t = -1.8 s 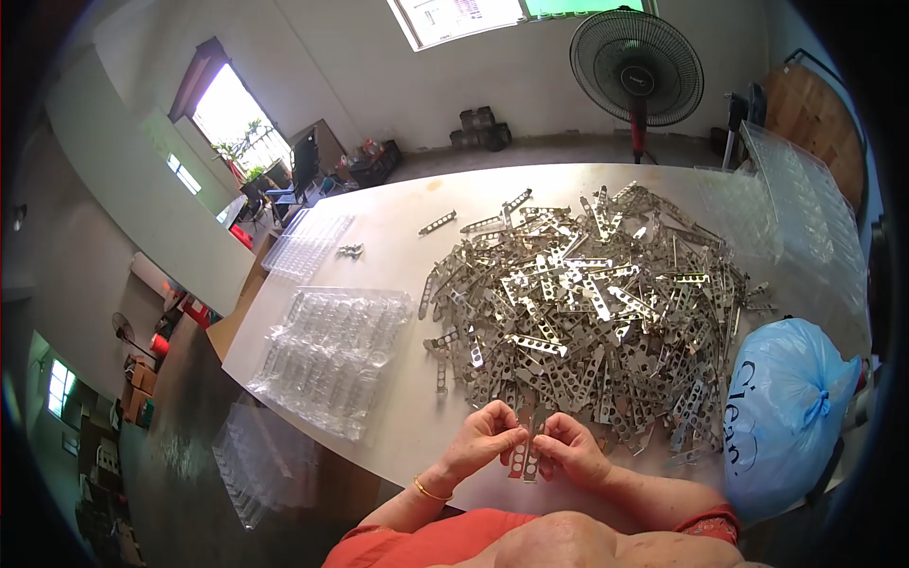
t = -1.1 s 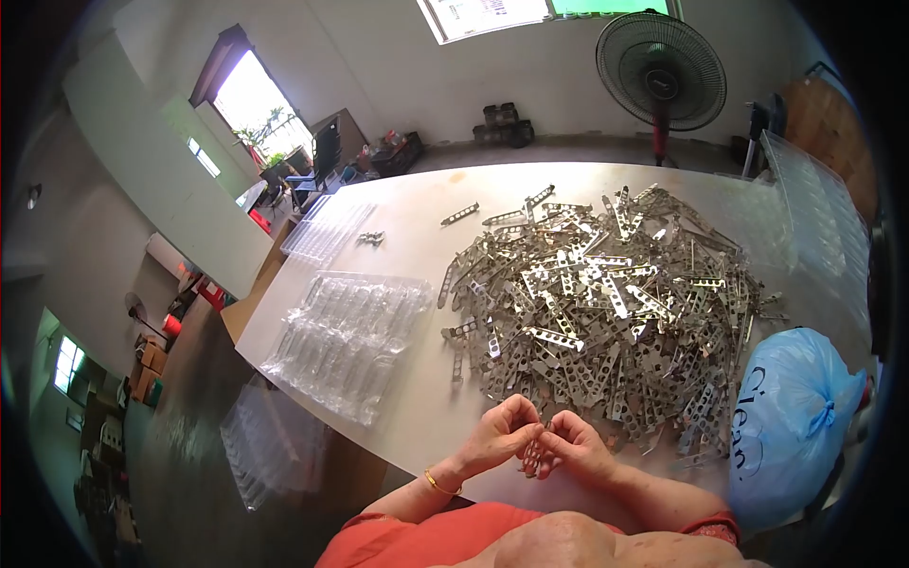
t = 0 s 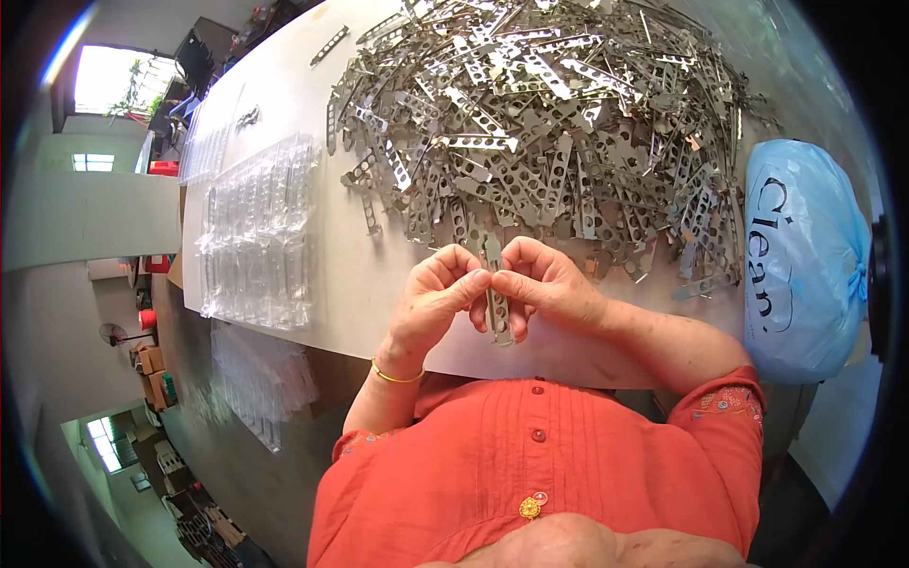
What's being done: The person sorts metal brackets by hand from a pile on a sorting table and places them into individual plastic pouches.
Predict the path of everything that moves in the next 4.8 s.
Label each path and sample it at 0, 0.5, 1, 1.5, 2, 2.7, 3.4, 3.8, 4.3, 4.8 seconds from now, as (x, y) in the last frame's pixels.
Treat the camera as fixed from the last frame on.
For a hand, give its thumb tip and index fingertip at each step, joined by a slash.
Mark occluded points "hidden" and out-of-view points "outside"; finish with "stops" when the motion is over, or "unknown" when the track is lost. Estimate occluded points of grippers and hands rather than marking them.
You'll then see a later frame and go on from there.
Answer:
stacked perforated metal brackets: (497, 290) (496, 296) (495, 306) (502, 308) (501, 310) (480, 306) (462, 333) (451, 302) (429, 274) (431, 273)
left hand: (483, 273)/(481, 275) (490, 280)/(487, 283) (490, 292)/(489, 294) (493, 287)/(495, 293) (493, 293)/(507, 305) (474, 284)/(494, 294) (458, 300)/(482, 313) (447, 275)/(474, 285) (429, 244)/(455, 251) (430, 257)/(452, 264)
right hand: (505, 273)/(507, 276) (508, 270)/(507, 282) (504, 282)/(510, 276) (506, 280)/(510, 275) (504, 286)/(510, 275) (497, 358)/(486, 242) (482, 382)/(445, 281) (461, 369)/(445, 237) (432, 337)/(435, 196) (443, 280)/(457, 197)

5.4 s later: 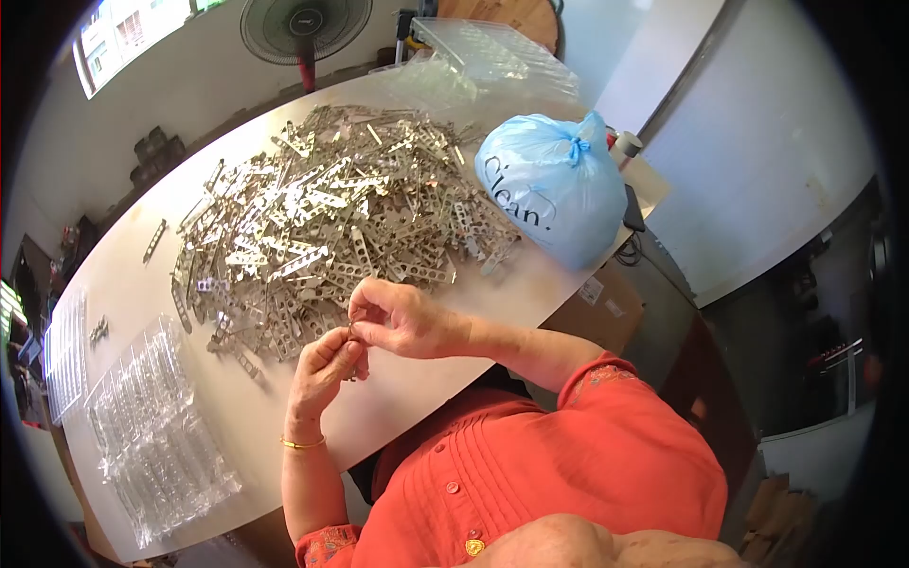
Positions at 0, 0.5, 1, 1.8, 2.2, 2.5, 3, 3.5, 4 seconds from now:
stacked perforated metal brackets: (352, 345) (339, 346) (337, 346) (337, 329) (326, 332) (316, 315) (310, 320) (296, 316) (276, 316)
clear plastic pouch: hidden hidden hidden (559, 140) (525, 134) (381, 262) (338, 273) (322, 262) (309, 262)
left hand: (358, 343)/(369, 341) (338, 330)/(351, 341) (339, 332)/(353, 340) (340, 330)/(354, 341) (326, 327)/(340, 336) (315, 322)/(334, 328) (324, 324)/(330, 326) (313, 317)/(318, 327) (291, 315)/(300, 318)
right hand: (362, 330)/(364, 314) (565, 146)/(571, 143) (572, 147)/(572, 140) (561, 131)/(565, 129) (536, 99)/(533, 102) (383, 182)/(393, 180) (333, 206)/(341, 207) (330, 233)/(337, 236) (325, 230)/(330, 221)

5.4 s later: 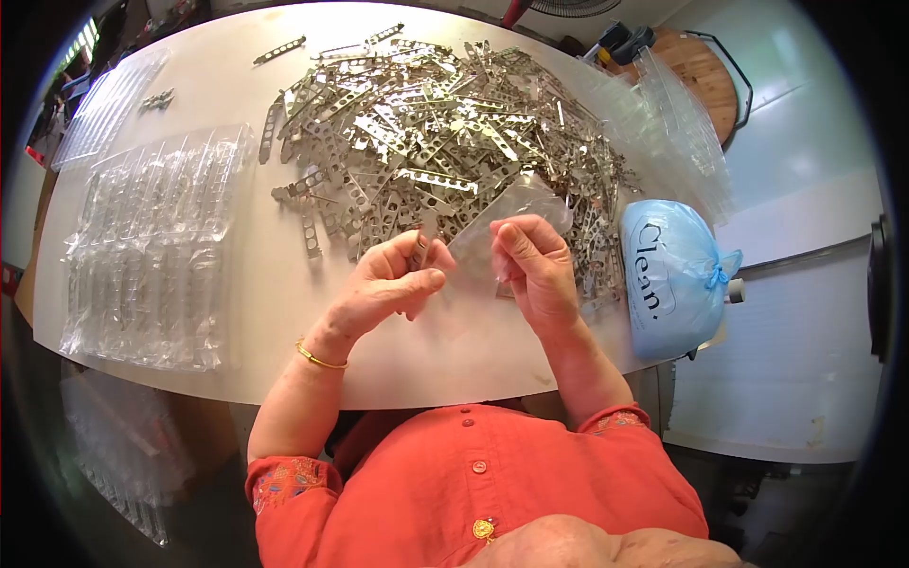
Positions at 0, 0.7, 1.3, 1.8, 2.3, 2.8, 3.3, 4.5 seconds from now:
stacked perforated metal brackets: (420, 253) (416, 240) (419, 243) (415, 242) (405, 234) (397, 225) (424, 234) (435, 250)
clear plastic pouch: (504, 227) (511, 232) (521, 228) (522, 236) (508, 246) (515, 222) (529, 212) (518, 215)
left hand: (445, 277)/(450, 270) (440, 252)/(434, 261) (442, 254)/(445, 265) (440, 250)/(440, 262) (430, 244)/(430, 253) (418, 232)/(425, 243) (423, 235)/(442, 253) (442, 255)/(453, 246)
right hand: (509, 231)/(496, 230) (506, 224)/(502, 234) (530, 215)/(527, 226) (529, 226)/(526, 231) (495, 232)/(487, 229) (509, 214)/(503, 216) (527, 199)/(515, 205) (509, 214)/(505, 215)

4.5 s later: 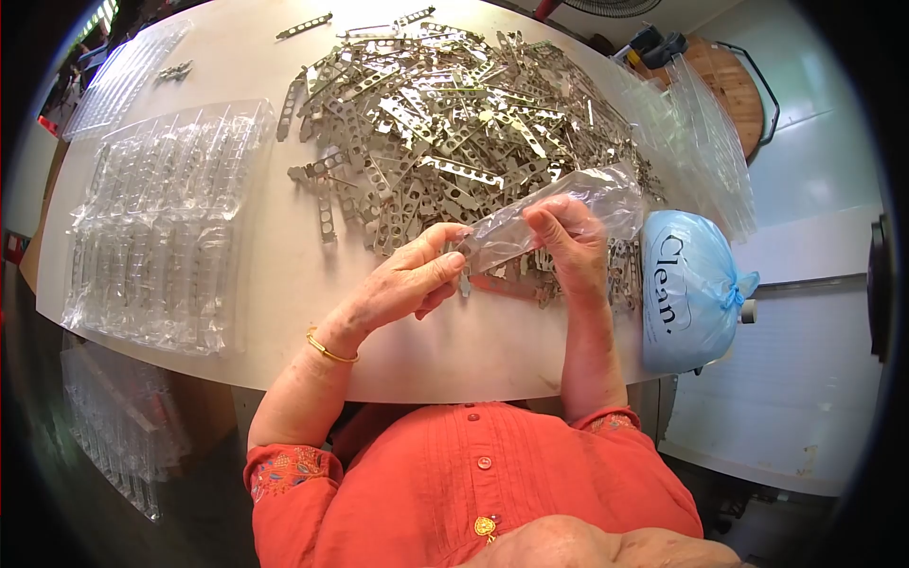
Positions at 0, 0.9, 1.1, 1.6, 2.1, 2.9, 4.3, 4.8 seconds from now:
stacked perforated metal brackets: (457, 246) (458, 248) (459, 248) (465, 243) (460, 240) (470, 234) (472, 257) (478, 255)
clear plastic pouch: (547, 217) (527, 192) (537, 195) (534, 204) (513, 185) (494, 184) (505, 219) (497, 238)
left hand: (465, 253)/(476, 242) (462, 249)/(469, 253) (464, 248)/(475, 244) (463, 252)/(481, 239) (458, 244)/(471, 237) (463, 249)/(470, 230) (458, 264)/(457, 269) (469, 259)/(477, 253)
right hand: (538, 216)/(533, 215) (506, 236)/(498, 226) (510, 234)/(507, 220) (502, 242)/(497, 228) (494, 248)/(486, 244) (483, 240)/(484, 246) (496, 276)/(488, 239) (466, 288)/(460, 250)

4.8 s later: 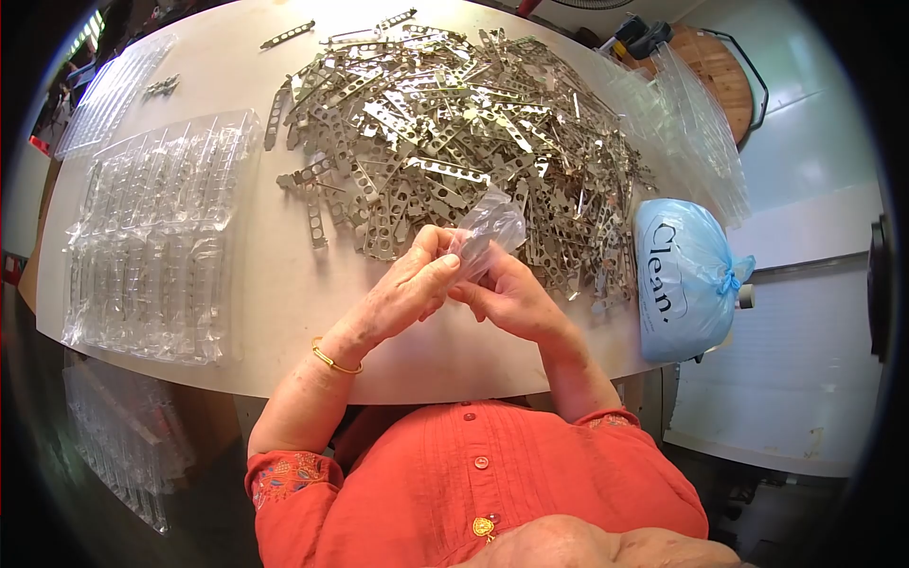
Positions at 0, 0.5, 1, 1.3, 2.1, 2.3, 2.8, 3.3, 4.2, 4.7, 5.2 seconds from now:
stacked perforated metal brackets: (466, 253) (475, 251) (481, 262) (480, 258) (486, 265) (492, 268) (496, 261) (505, 238) (503, 230) (503, 232) (511, 234)
clear plastic pouch: (484, 234) (486, 240) (488, 264) (488, 263) (486, 272) (491, 276) (490, 271) (493, 248) (485, 241) (487, 232) (494, 236)
left hand: (457, 257)/(466, 251) (454, 267)/(454, 270) (472, 273)/(474, 276) (464, 276)/(459, 278) (447, 253)/(469, 258) (463, 272)/(472, 267) (452, 260)/(452, 257) (437, 243)/(438, 239) (445, 246)/(444, 246) (440, 248)/(439, 240) (449, 256)/(433, 257)
right hand: (456, 286)/(448, 249) (470, 278)/(466, 235) (456, 294)/(453, 238) (476, 293)/(475, 233) (517, 245)/(509, 243) (527, 244)/(516, 245) (530, 239)/(520, 241) (544, 228)/(536, 227) (540, 233)/(534, 225) (546, 228)/(537, 225) (556, 226)/(547, 223)

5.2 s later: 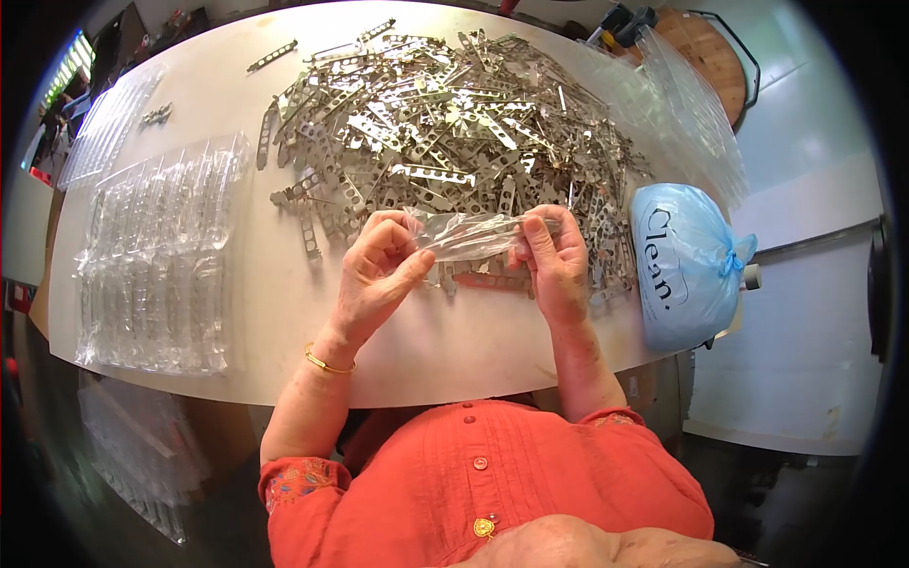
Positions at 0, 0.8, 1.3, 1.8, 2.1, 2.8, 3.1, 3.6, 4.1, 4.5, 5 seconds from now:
stacked perforated metal brackets: (493, 231) (494, 254) (499, 273) (445, 277) (201, 255) (72, 206) (93, 201) (104, 206) (95, 216) stops
clear plastic pouch: (476, 234) (492, 256) (500, 274) (454, 285) (202, 265) (74, 208) (94, 201) (104, 206) (97, 217) stops
left hand: (433, 257)/(418, 260) (473, 277)/(468, 257) (485, 293)/(480, 282) (423, 292)/(419, 287) (194, 283)/(192, 280) (75, 223)/(75, 227) (94, 215)/(93, 219) (103, 222)/(105, 222) (90, 226)/(86, 221) (120, 135)/(106, 124) (598, 319)/(632, 273)
right hand: (538, 220)/(531, 217) (508, 256)/(505, 241) (505, 277)/(506, 263) (499, 284)/(494, 266) (465, 324)/(464, 321) (452, 321)/(455, 316) (454, 320)/(456, 313) (453, 318)/(456, 313) (450, 319)/(452, 314) (437, 341)/(438, 337) (440, 380)/(414, 362)

